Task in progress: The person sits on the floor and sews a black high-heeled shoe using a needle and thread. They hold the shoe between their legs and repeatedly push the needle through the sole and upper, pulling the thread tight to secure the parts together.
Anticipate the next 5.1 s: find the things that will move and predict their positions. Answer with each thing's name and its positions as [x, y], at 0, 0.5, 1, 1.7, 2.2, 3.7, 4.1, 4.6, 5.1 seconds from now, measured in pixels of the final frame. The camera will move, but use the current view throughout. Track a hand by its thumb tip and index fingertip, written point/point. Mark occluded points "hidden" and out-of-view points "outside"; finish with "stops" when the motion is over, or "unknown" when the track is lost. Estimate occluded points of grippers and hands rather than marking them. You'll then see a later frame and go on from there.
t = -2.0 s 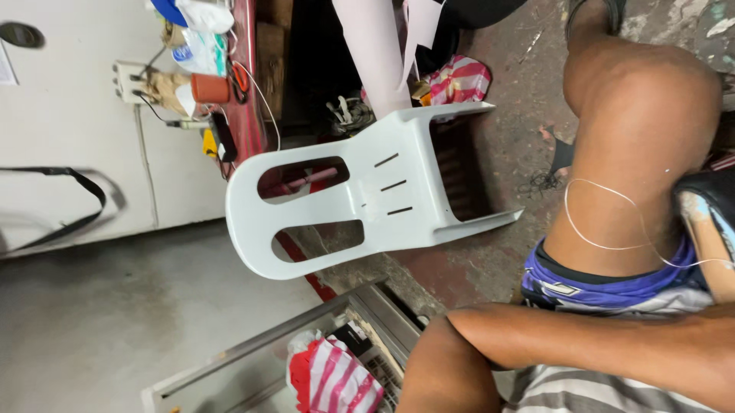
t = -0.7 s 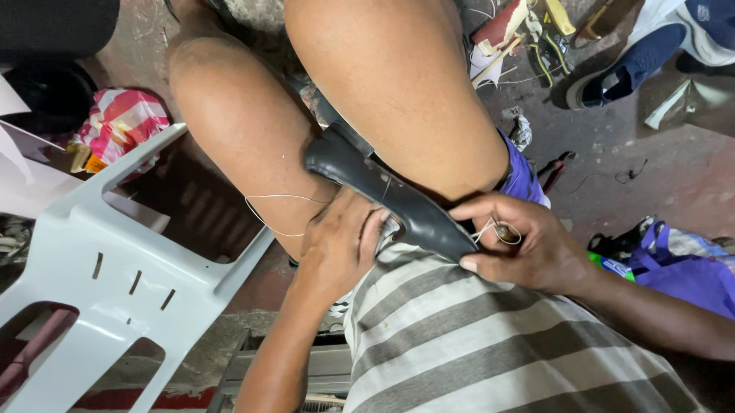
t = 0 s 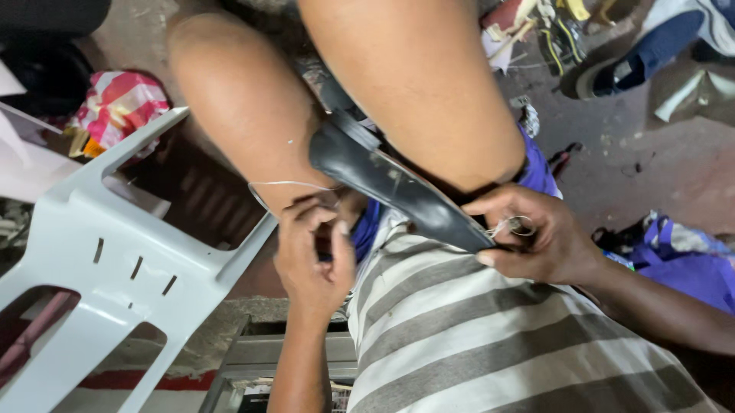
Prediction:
black leather heeled shoe: [396, 187] [405, 182] [383, 183] [379, 188] [387, 188] [385, 188] [376, 190] [381, 232] [372, 236]
stitching awl needle: [517, 226] [527, 212] [503, 212] [492, 227] [501, 234] hidden hidden [639, 192] [456, 324]
white sewing thread: [293, 185] [268, 210] [296, 197] [312, 214] [305, 220] [303, 213] [316, 214] [484, 243] [497, 239]
left hand: [340, 219]/[325, 208] [382, 204]/[380, 179] [341, 219]/[348, 221] [243, 214]/[229, 217] [402, 224]/[395, 215] [397, 236]/[390, 226] [436, 258]/[424, 233] [405, 318]/[406, 249] [403, 329]/[401, 264]
right hand: [484, 258]/[469, 210] [496, 246]/[485, 202] [474, 249]/[460, 205] [465, 260]/[452, 214] [470, 263]/[457, 217] [476, 193]/[488, 212] [475, 196]/[472, 220] [558, 193]/[538, 165] [492, 329]/[449, 309]

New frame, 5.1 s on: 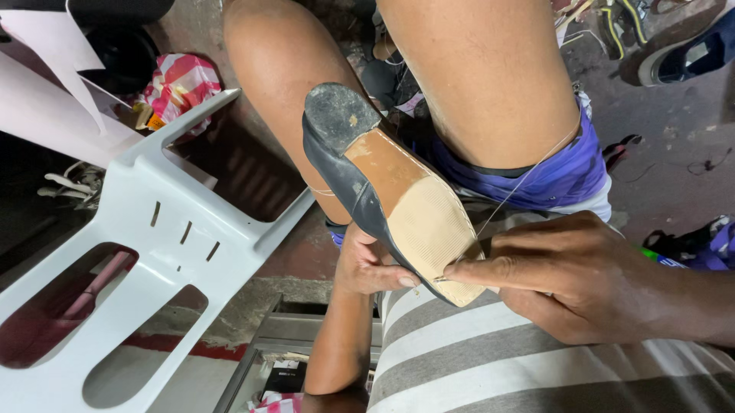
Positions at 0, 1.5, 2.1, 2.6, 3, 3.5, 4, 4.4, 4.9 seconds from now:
black leather heeled shoe: [388, 195] [395, 168] [394, 158] [397, 157] [398, 147] [415, 151] [413, 161] [411, 163] [415, 156]
stitching awl needle: [465, 276] [481, 228] [477, 211] [491, 204] [509, 197] [513, 195] [509, 203] hidden hidden
white sewing thread: [511, 193] [335, 186] [340, 186] [339, 179] [360, 188] [407, 185] [535, 160] [531, 157] [534, 150]
left hand: [415, 286]/[416, 224] [455, 236]/[443, 205] [464, 220]/[446, 193] [367, 198]/[372, 202] [338, 201]/[331, 186] [385, 161]/[396, 170] [424, 202]/[428, 195] [426, 200]/[426, 198] [428, 197]/[432, 190]
right hand: [503, 283]/[459, 260] [535, 245]/[475, 217] [504, 227]/[480, 210] [512, 210]/[492, 199] [513, 198]/[491, 188] [535, 200]/[508, 188] [527, 214]/[502, 196] [534, 229]/[506, 194] [523, 212]/[517, 198]

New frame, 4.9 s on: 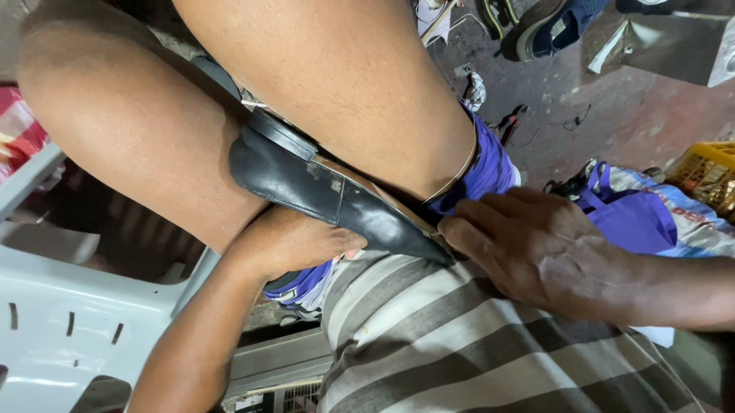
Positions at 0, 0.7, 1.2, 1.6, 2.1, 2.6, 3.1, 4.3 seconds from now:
black leather heeled shoe: [339, 195] [326, 203] [327, 202] [331, 201] [330, 199] [332, 202] [335, 200] [340, 200]
stitching awl needle: hidden hidden hidden hidden hidden [509, 229] hidden [484, 249]
white sewing thread: [462, 172] [441, 194] [444, 218] [433, 230] [437, 247] [424, 246] [430, 221] [321, 254]
left hand: [363, 240]/[366, 230] [346, 261]/[353, 229] [390, 265]/[344, 245] [430, 238]/[429, 224] [385, 269]/[395, 236] [409, 261]/[424, 212] [466, 294]/[440, 173] [326, 258]/[313, 254]
right hand: [462, 245]/[454, 232] [441, 247]/[493, 217] [477, 239]/[522, 199] [463, 267]/[448, 223] [477, 254]/[476, 255] [481, 265]/[481, 262] [485, 172]/[497, 169] [455, 289]/[433, 217]

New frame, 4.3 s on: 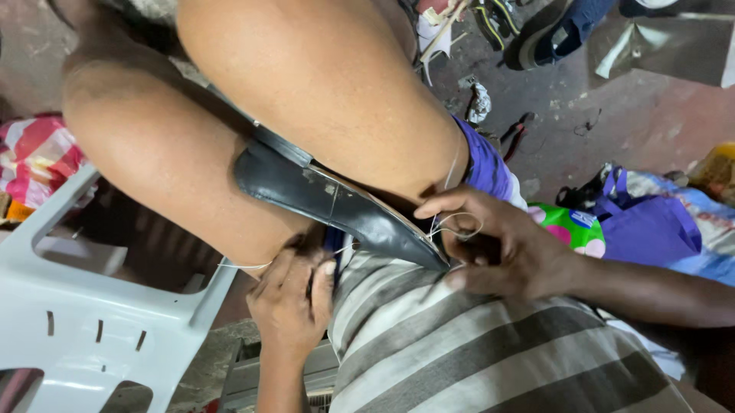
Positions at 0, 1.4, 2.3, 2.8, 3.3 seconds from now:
black leather heeled shoe: [339, 204] [349, 201] [348, 153] [348, 210] [328, 235]
stitching awl needle: [477, 247] [468, 226] hidden hidden [480, 209]
white sewing thread: [322, 255] [266, 245] [266, 207] [242, 253] [240, 265]
left hand: [327, 259]/[316, 255] [147, 275]/[139, 284] [381, 191]/[377, 176] [363, 234]/[351, 240] [340, 267]/[343, 259]
right hand: [450, 287]/[427, 218] [443, 260]/[427, 212] unknown

